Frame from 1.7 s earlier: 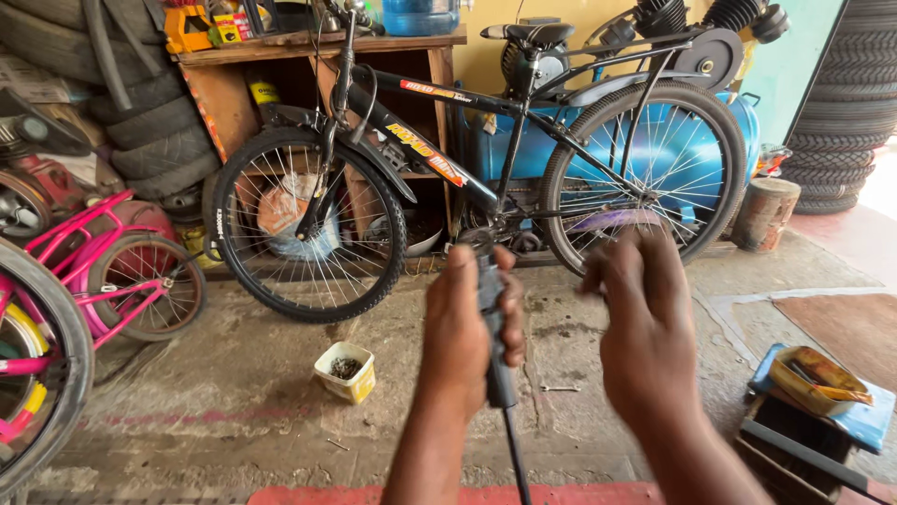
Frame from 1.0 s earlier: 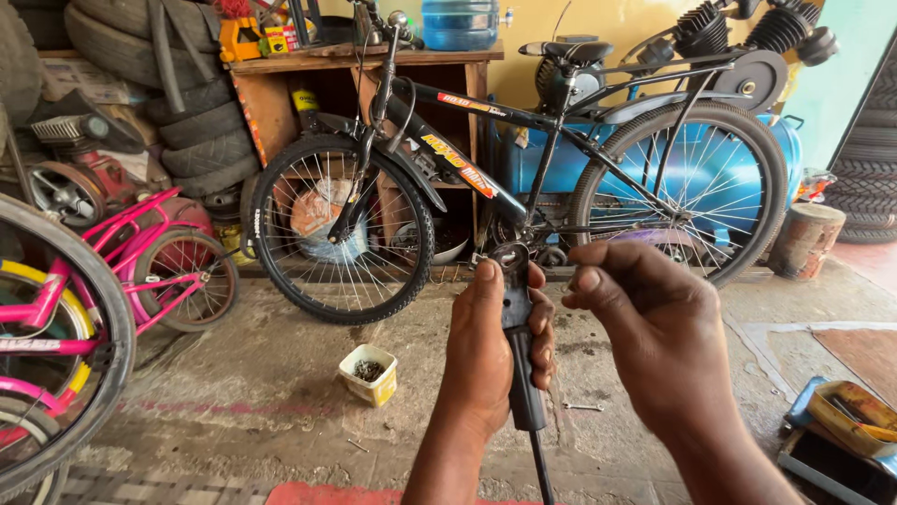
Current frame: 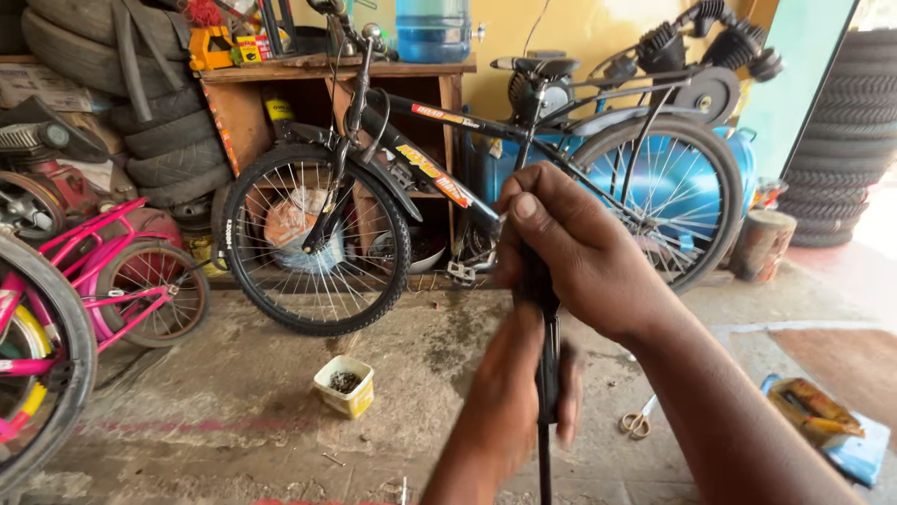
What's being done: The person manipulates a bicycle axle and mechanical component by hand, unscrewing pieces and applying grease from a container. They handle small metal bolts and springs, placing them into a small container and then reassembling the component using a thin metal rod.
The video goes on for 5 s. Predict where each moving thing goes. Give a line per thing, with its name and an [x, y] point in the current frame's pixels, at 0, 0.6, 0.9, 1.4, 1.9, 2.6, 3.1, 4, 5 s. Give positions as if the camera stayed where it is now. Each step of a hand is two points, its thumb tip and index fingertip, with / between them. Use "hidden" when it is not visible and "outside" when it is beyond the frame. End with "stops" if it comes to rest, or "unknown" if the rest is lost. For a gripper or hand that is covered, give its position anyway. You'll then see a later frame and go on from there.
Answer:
black bicycle kickstand: [547, 368] [582, 322] [591, 322] [602, 308] [588, 313] [602, 302] [590, 312] [568, 307] [572, 293]
thin metal pin: hidden [535, 173] [553, 179] [576, 188] [548, 194] [575, 171] hidden hidden hidden
left hand: [528, 307]/[566, 336] [561, 275]/[598, 289] [541, 254]/[599, 285] [566, 265]/[611, 301] [541, 265]/[603, 290] [533, 205]/[608, 212] [532, 193]/[611, 207] [513, 173]/[583, 205] [498, 179]/[539, 211]
right hand: [521, 205]/[508, 216] [552, 154]/[538, 168] [566, 165]/[551, 182] [588, 177]/[577, 194] [561, 174]/[555, 198] [589, 150]/[563, 174] [652, 269]/[627, 271] [573, 330]/[557, 334] [585, 305]/[558, 314]

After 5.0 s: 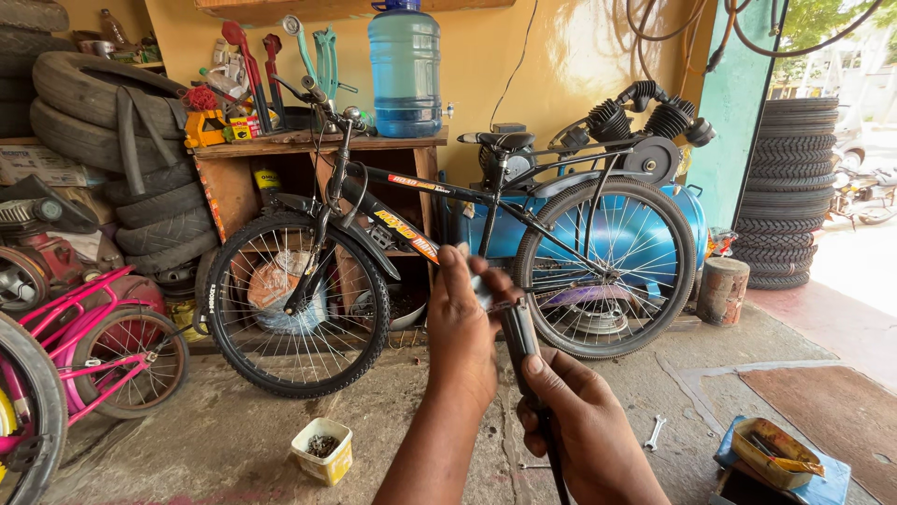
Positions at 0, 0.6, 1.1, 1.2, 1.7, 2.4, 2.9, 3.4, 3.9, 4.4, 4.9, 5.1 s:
black bicycle kickstand: [521, 344] [529, 344] [526, 340] [525, 343] [526, 343] [529, 349] [521, 341] [534, 363] [529, 362] [453, 357] [456, 415] [462, 431]
left hand: [452, 249]/[490, 274] [518, 300]/[499, 301] [503, 291]/[508, 289] [500, 295]/[510, 293] [521, 309]/[519, 297] [527, 308]/[526, 304] [517, 305]/[511, 297] [556, 331]/[510, 321] [528, 324]/[516, 323] [462, 307]/[450, 297] [454, 392]/[447, 379] [461, 411]/[454, 397]
right hand: [533, 353]/[514, 363] [552, 377]/[530, 391] [545, 385]/[512, 396] [546, 386]/[511, 399] [545, 385]/[515, 393] [548, 412]/[520, 425] [545, 414]/[533, 441] [542, 407]/[526, 423] [541, 402]/[520, 420] [453, 380]/[435, 400] [457, 422]/[456, 427] [463, 438]/[463, 442]

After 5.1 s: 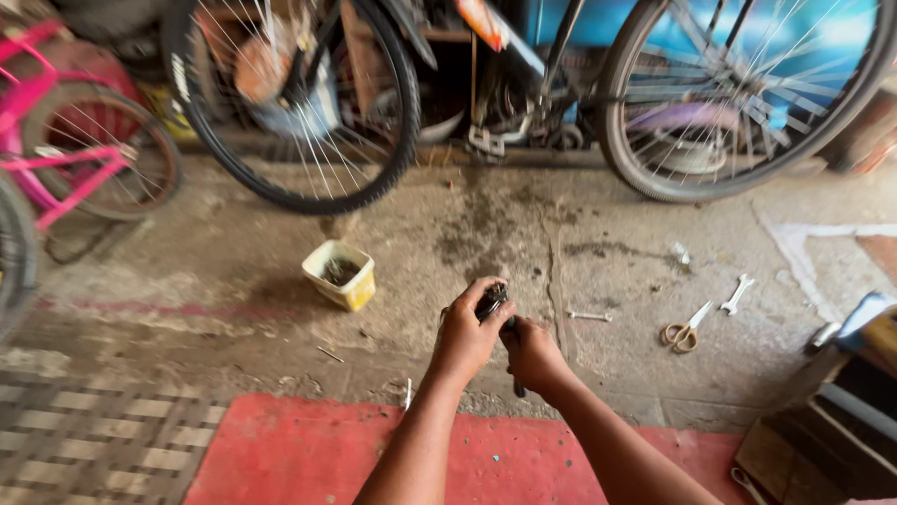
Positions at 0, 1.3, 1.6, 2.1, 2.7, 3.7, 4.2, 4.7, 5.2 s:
black bicycle kickstand: [506, 327] [507, 326] [508, 325] [506, 326] [498, 325] [474, 315] [490, 332] [481, 327] [478, 324]
left hand: [512, 305]/[502, 284] [515, 280]/[525, 273] [521, 288]/[530, 282] [489, 272]/[513, 302] [468, 257]/[502, 278] [444, 268]/[467, 279] [455, 271]/[480, 283] [459, 282]/[479, 295] [460, 284]/[480, 294]
right hand: [503, 332]/[501, 334] [495, 343]/[505, 331] [497, 339]/[505, 323] [496, 345]/[505, 334] [506, 382]/[507, 387] [483, 308]/[481, 317] [499, 331]/[496, 354] [514, 270]/[507, 269] [464, 280]/[457, 286]

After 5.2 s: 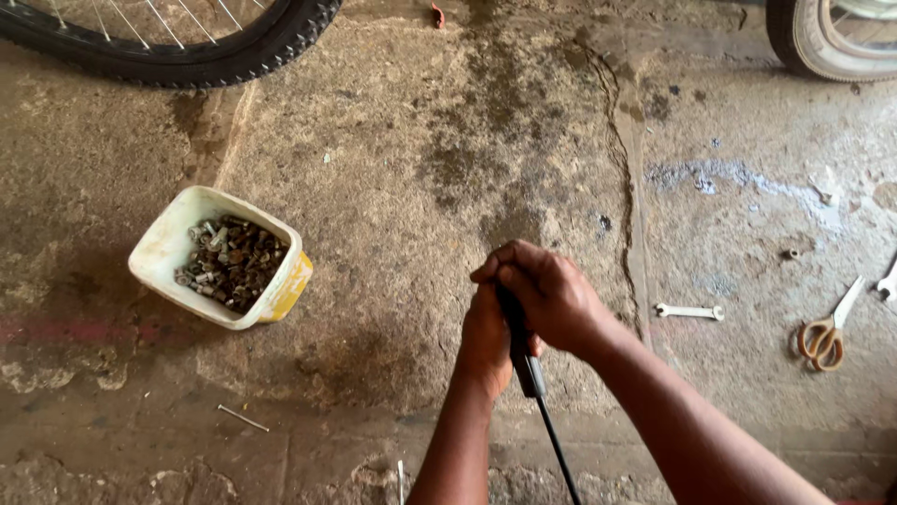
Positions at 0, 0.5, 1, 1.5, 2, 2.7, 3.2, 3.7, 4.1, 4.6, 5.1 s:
black bicycle kickstand: [527, 370] [511, 385] [518, 385] [517, 382] [521, 383] [519, 378] [522, 381] [514, 382] [521, 379] [510, 367] [505, 368]
thin metal pin: hidden [531, 285] [502, 324] [503, 321] [519, 314] [503, 314] [509, 309] [515, 305] [519, 301] [472, 257] [489, 270]
left hand: [488, 264]/[528, 291] [471, 291]/[502, 317] [467, 288]/[507, 306] [473, 282]/[509, 306] [480, 281]/[516, 300] [480, 276]/[515, 300] [490, 276]/[520, 294] [486, 275]/[516, 304] [480, 273]/[515, 300] [481, 265]/[511, 291] [477, 273]/[508, 299]
right hand: [503, 269]/[484, 276] [550, 297]/[540, 290] [513, 327]/[507, 312] [513, 327]/[509, 323] [507, 335]/[503, 328] [517, 325]/[511, 310] [505, 321]/[501, 326] [502, 302]/[498, 308] [530, 309]/[530, 296] [481, 252]/[478, 252] [513, 274]/[505, 264]

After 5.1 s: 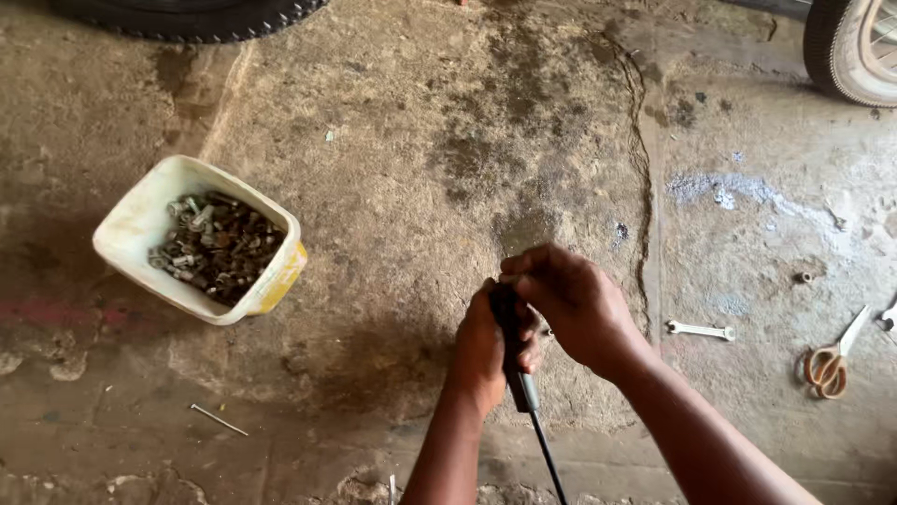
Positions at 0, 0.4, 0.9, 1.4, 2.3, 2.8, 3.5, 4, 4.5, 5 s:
black bicycle kickstand: [521, 387] [526, 391] [524, 391] [520, 391] [544, 380] [541, 389] [542, 369] [565, 396] [557, 363] [571, 363]
thin metal pin: [507, 279] [517, 326] hidden hidden [458, 265] hidden hidden [512, 278] [498, 253] hidden
left hand: [493, 281]/[527, 312] [492, 283]/[531, 309] [486, 289]/[525, 308] [479, 284]/[515, 309] [492, 267]/[529, 296] [499, 284]/[531, 307] [496, 261]/[535, 288] [525, 286]/[566, 313] [511, 254]/[552, 304] [519, 260]/[561, 296]
right hand: [534, 286]/[524, 273] [525, 320]/[522, 321] [519, 312]/[503, 303] [496, 332]/[498, 321] [461, 253]/[468, 266] [465, 296]/[474, 298] [545, 232]/[535, 225] [524, 271]/[510, 284] [511, 242]/[504, 256] [534, 237]/[514, 263]

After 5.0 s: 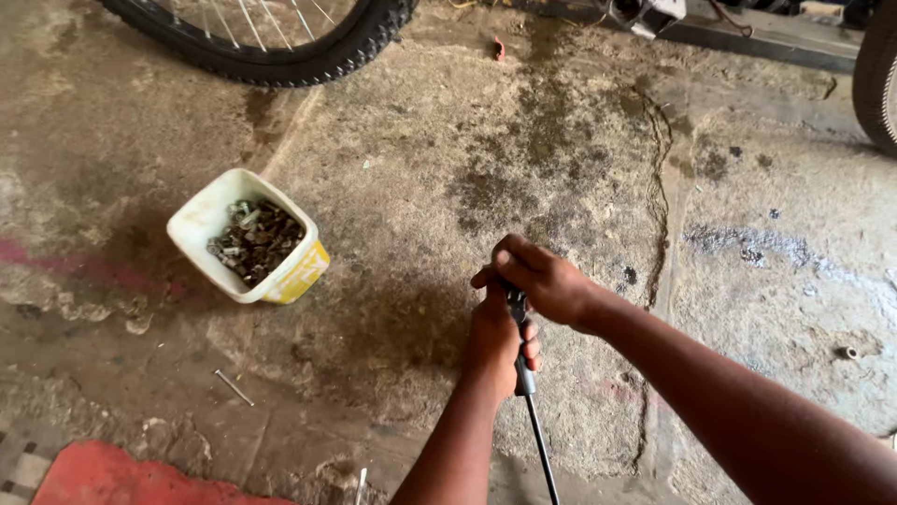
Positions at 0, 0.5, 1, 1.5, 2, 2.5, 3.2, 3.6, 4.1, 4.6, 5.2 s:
black bicycle kickstand: [524, 373] [544, 349] [538, 346] [525, 336] [533, 336] [536, 327] [538, 329] [543, 333] [533, 339] [534, 340] [527, 344]
thin metal pin: hidden hidden hidden hidden [518, 208] [505, 221] [525, 249] [548, 243] [553, 233] [527, 266] [537, 292]
left hand: [492, 272]/[527, 310] [525, 285]/[557, 308] [509, 264]/[532, 270] [531, 290]/[526, 293] [554, 314]/[536, 315] [546, 290]/[533, 314] [510, 246]/[541, 257] [516, 222]/[556, 244] [519, 240]/[537, 276] [522, 250]/[545, 278] [510, 252]/[532, 283]
right hand: [501, 250]/[486, 274] [519, 271]/[513, 267] [541, 201]/[529, 217] [544, 181]/[531, 200] [529, 198]/[510, 215] [512, 211]/[501, 233] [536, 240]/[523, 249] [551, 232]/[535, 244] [552, 226]/[535, 232] [530, 258]/[510, 260] [546, 297]/[537, 285]

